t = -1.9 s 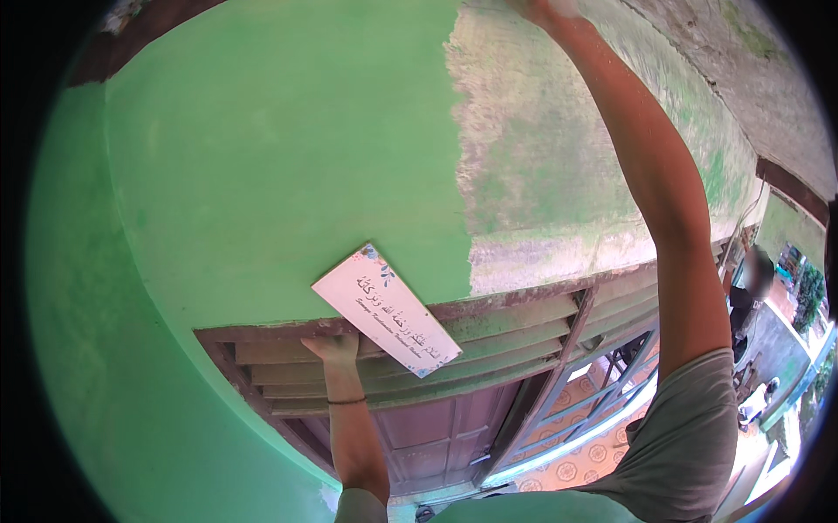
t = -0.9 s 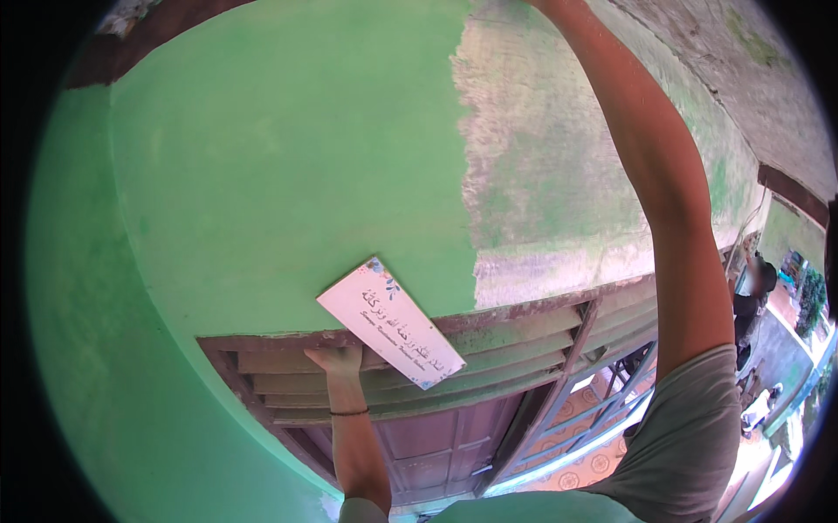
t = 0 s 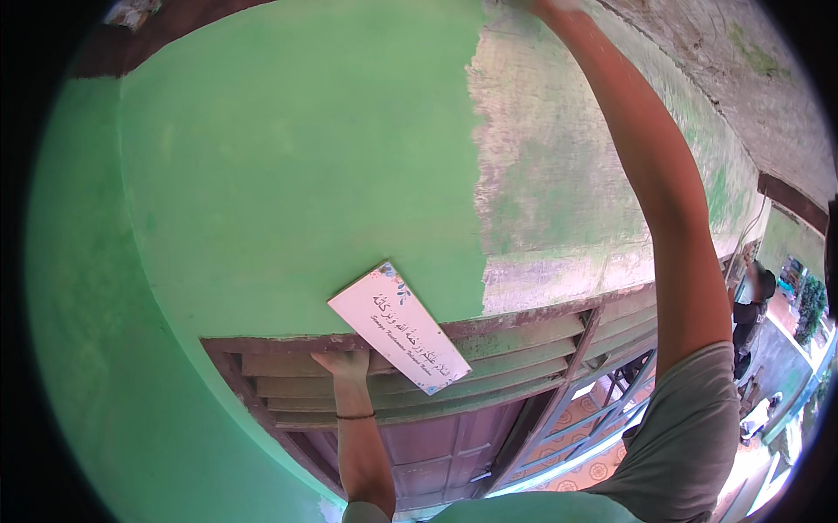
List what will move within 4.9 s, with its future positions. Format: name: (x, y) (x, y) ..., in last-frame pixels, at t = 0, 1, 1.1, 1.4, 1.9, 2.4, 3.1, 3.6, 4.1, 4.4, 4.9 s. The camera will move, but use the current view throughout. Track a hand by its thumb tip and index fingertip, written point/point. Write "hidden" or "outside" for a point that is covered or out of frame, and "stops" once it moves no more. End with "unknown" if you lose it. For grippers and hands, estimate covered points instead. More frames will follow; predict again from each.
right hand: outside outside outside outside outside outside (478, 6)/(476, 7) outside outside outside outside

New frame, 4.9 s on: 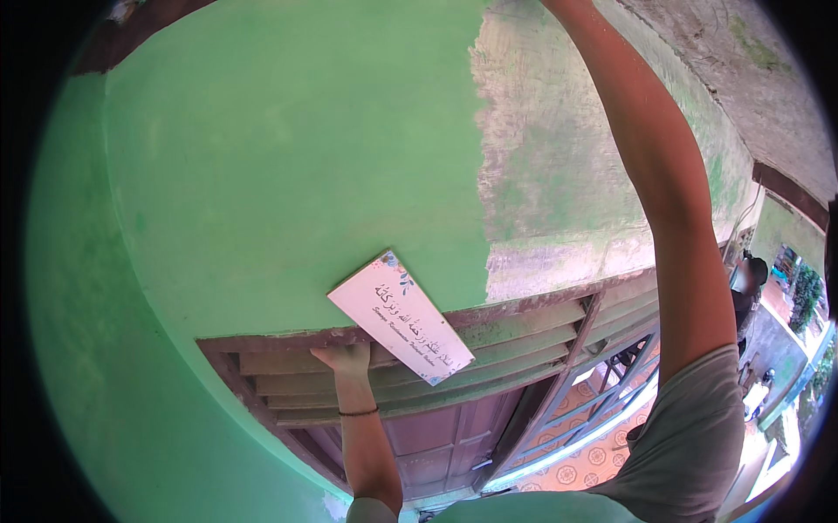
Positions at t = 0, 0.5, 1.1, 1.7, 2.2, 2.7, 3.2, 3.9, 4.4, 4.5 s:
paint scraper with green handle: hidden hidden hidden hidden hidden hidden hidden hidden outside (543, 24)

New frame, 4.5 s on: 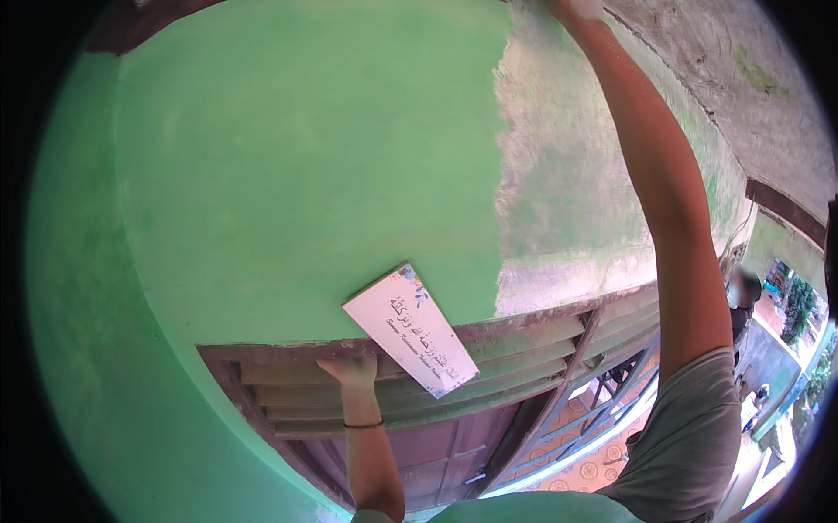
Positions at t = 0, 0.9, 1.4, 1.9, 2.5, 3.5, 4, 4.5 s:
paint scraper with green handle: (556, 48) (535, 497) hidden hidden (546, 475) (561, 258) (538, 68) hidden
left hand: (311, 339)/(328, 317) (291, 340)/(306, 321) (280, 340)/(296, 314) (285, 340)/(293, 315) (274, 340)/(291, 315) (300, 335)/(315, 310) (305, 337)/(324, 320) (303, 337)/(327, 312)
right hand: outside (517, 498)/(511, 493) (517, 485)/(516, 482) (523, 494)/(519, 490) (532, 473)/(525, 467) (495, 233)/(492, 219) (508, 31)/(508, 29) (514, 14)/(508, 15)

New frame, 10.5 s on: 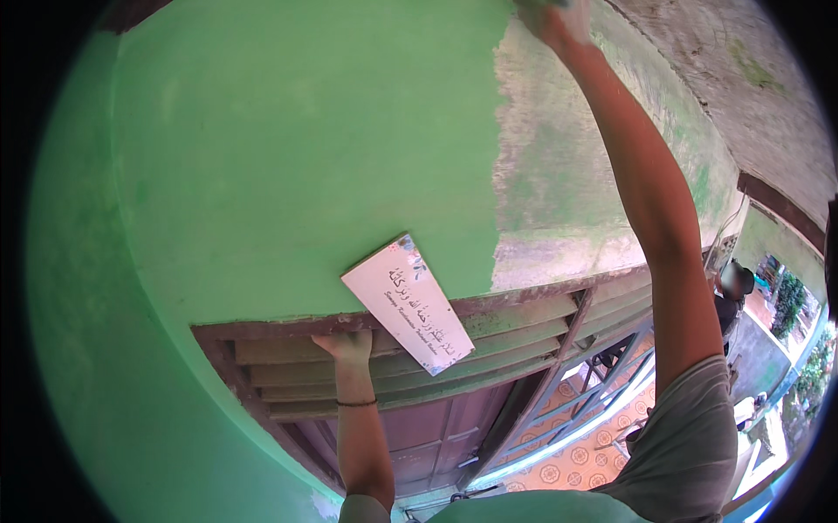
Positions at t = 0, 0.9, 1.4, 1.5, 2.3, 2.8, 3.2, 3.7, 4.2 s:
paint scraper with green handle: (557, 4) (550, 6) (552, 11) (552, 12) (550, 23) (549, 29) (559, 33) (545, 32) hidden
right hand: outside outside outside outside outside (515, 11)/(507, 6) (521, 13)/(513, 10) (516, 14)/(512, 12) (530, 11)/(523, 7)

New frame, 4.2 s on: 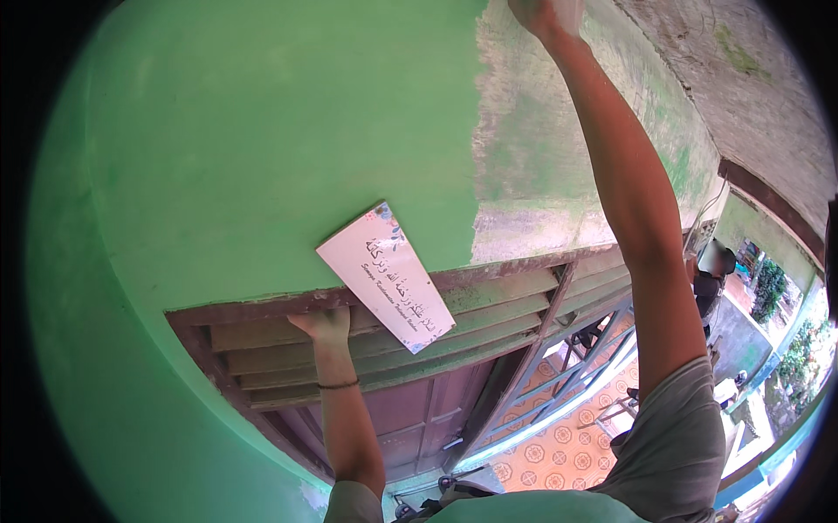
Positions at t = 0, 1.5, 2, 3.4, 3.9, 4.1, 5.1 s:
paint scraper with green handle: hidden hidden (519, 50) (522, 13) (519, 43) (527, 27) (520, 38)
right hand: outside outside (499, 8)/(496, 5) outside (492, 13)/(493, 7) (492, 6)/(495, 2) (489, 5)/(492, 4)

